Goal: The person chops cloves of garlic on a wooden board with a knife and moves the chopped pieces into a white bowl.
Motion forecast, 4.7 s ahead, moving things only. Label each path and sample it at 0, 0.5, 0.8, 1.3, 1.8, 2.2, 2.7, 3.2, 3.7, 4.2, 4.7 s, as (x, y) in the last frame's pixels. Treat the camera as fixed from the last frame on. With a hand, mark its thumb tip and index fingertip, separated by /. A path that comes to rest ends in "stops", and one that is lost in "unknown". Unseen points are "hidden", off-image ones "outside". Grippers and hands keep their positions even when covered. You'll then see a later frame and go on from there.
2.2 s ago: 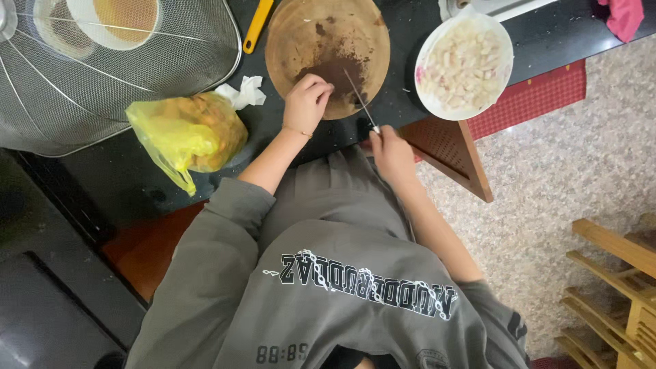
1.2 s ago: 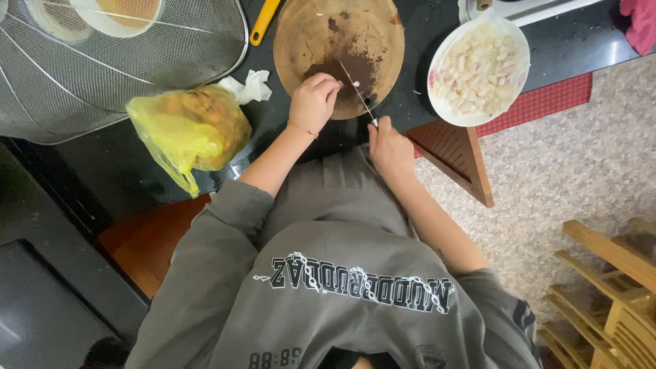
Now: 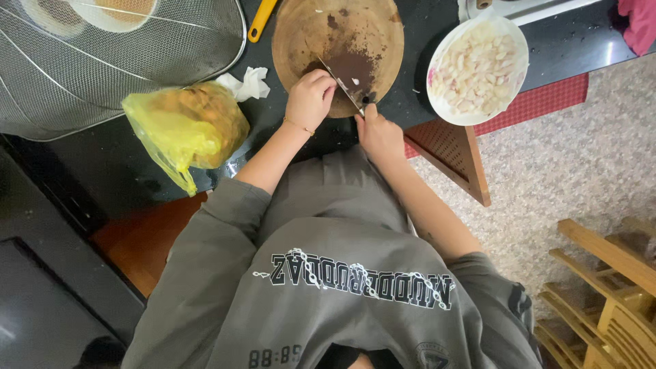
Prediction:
kitchen knife with wooden handle: (351, 98) (356, 107) (348, 98) (350, 100) (363, 87) (373, 102) (386, 86) (371, 112) (385, 92) (357, 98) (368, 99)
peeled garlic clove: (338, 83) (337, 84) (336, 83) (336, 85) (359, 73) (348, 75) (348, 75) (348, 75) (348, 75) (337, 79) (357, 68)
left hand: (333, 84)/(333, 88) (333, 84)/(332, 89) (332, 84)/(331, 89) (332, 86)/(330, 90) (341, 84)/(334, 78) (366, 118)/(373, 73) (346, 104)/(320, 60) (363, 130)/(370, 82) (344, 100)/(318, 56) (360, 109)/(319, 62) (377, 92)/(351, 49)
right hand: (357, 119)/(371, 120) (363, 127)/(378, 130) (355, 116)/(368, 118) (354, 120)/(368, 122) (368, 109)/(384, 109) (384, 126)/(399, 126) (401, 107)/(393, 121) (378, 130)/(380, 154) (399, 118)/(397, 130) (370, 128)/(373, 128) (382, 130)/(380, 132)

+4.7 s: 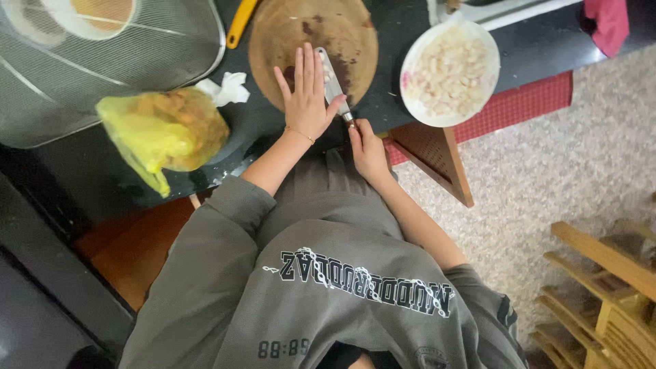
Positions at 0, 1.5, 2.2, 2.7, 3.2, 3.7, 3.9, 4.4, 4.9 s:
kitchen knife with wooden handle: (338, 99) (542, 134) (531, 130) (533, 141) (479, 106) (479, 112) (450, 99) (359, 97) (337, 102)
peeled garlic clove: hidden hidden hidden hidden hidden outside (333, 59) (312, 89) (314, 80)
left hand: (347, 93)/(318, 52) (409, 113)/(421, 89) (367, 102)/(369, 89) outside outside outside (330, 62)/(331, 59) (312, 90)/(311, 90) (312, 85)/(311, 90)
right hand: (353, 129)/(352, 132) (564, 164)/(559, 157) (541, 173)/(534, 175) (529, 182)/(518, 183) (486, 151)/(479, 147) (483, 155)/(496, 148) (456, 136)/(459, 122) (366, 126)/(373, 119) (345, 123)/(354, 125)

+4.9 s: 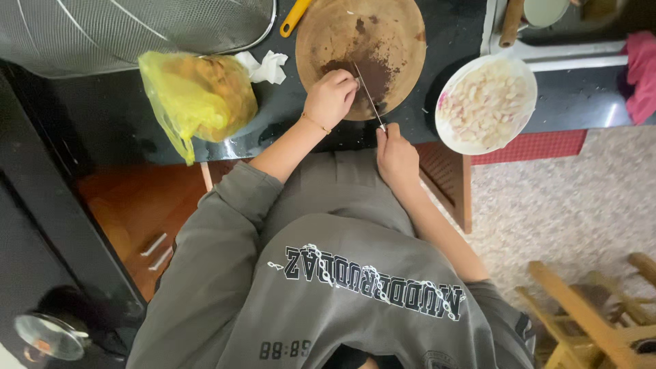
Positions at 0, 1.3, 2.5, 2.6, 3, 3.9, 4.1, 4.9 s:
kitchen knife with wooden handle: (375, 110) (364, 103) (379, 105) (379, 104) (374, 104) (370, 97) (379, 103) (375, 101)
left hand: (354, 86)/(351, 91) (352, 83)/(351, 88) (354, 84)/(361, 81) (354, 82)/(361, 80) (360, 80)/(352, 90) stops
right hand: (379, 132)/(386, 136) (364, 123)/(377, 128) (379, 128)/(386, 134) (378, 127)/(386, 133) (373, 125)/(382, 131) (371, 119)/(384, 117) (378, 123)/(387, 131) (375, 120)/(385, 126)

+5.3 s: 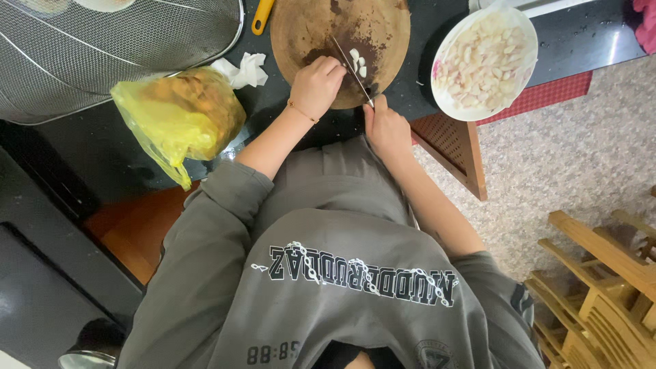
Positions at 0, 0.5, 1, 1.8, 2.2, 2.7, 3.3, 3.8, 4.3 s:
kitchen knife with wooden handle: (362, 85) (369, 81) (379, 109) (358, 90) (417, 93) (537, 139) (542, 113) (543, 109) (536, 109)
peeled garlic clove: (356, 65) (361, 61) (359, 61) (351, 68) (420, 65) hidden hidden hidden hidden
left hand: (340, 67)/(338, 77) (340, 70)/(337, 63) (369, 109)/(377, 60) (377, 94)/(337, 41) (438, 93)/(411, 37) (530, 60)/(537, 22) (488, 78)/(484, 60) (461, 78)/(452, 66) (441, 49)/(434, 35)
right hand: (365, 107)/(377, 110) (374, 105)/(388, 106) (392, 132)/(404, 132) (369, 114)/(372, 121) (423, 123)/(421, 132) (542, 165)/(537, 172) (557, 139)/(553, 140) (557, 137)/(555, 142) (542, 141)/(543, 143)

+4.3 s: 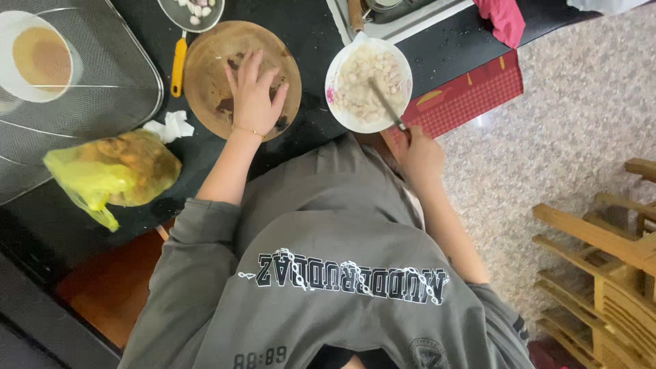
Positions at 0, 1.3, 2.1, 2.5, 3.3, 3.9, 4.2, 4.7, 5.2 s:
kitchen knife with wooden handle: (391, 112) (390, 125) (404, 125) (398, 129) (407, 122) (411, 121) (414, 121) (411, 121) (397, 113)
left hand: (286, 81)/(280, 71) (355, 118)/(352, 98) (364, 132)/(360, 114) (361, 101)/(358, 113) (354, 103)/(345, 117) (374, 128)/(375, 101) (379, 142)/(371, 103) (376, 142)/(368, 106) (372, 147)/(359, 121)
right hand: (402, 136)/(408, 137) (404, 149)/(411, 153) (417, 145)/(425, 150) (416, 149)/(422, 151) (418, 145)/(426, 151) (423, 143)/(429, 147) (426, 145)/(430, 144) (422, 145)/(431, 148) (406, 134)/(417, 134)

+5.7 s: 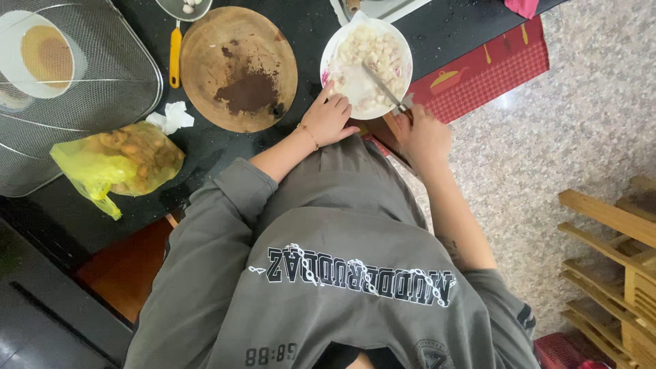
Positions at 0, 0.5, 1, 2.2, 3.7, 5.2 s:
kitchen knife with wooden handle: (390, 94) (397, 93) (317, 96) (267, 91) (259, 92) (256, 93)
left hand: (361, 130)/(351, 104) (340, 96)/(326, 89) outside outside (244, 83)/(245, 88) (237, 81)/(239, 87)
right hand: (400, 118)/(412, 119) (399, 118)/(407, 120) (320, 120)/(334, 136) (273, 118)/(286, 129) (266, 110)/(280, 115) (263, 110)/(275, 108)

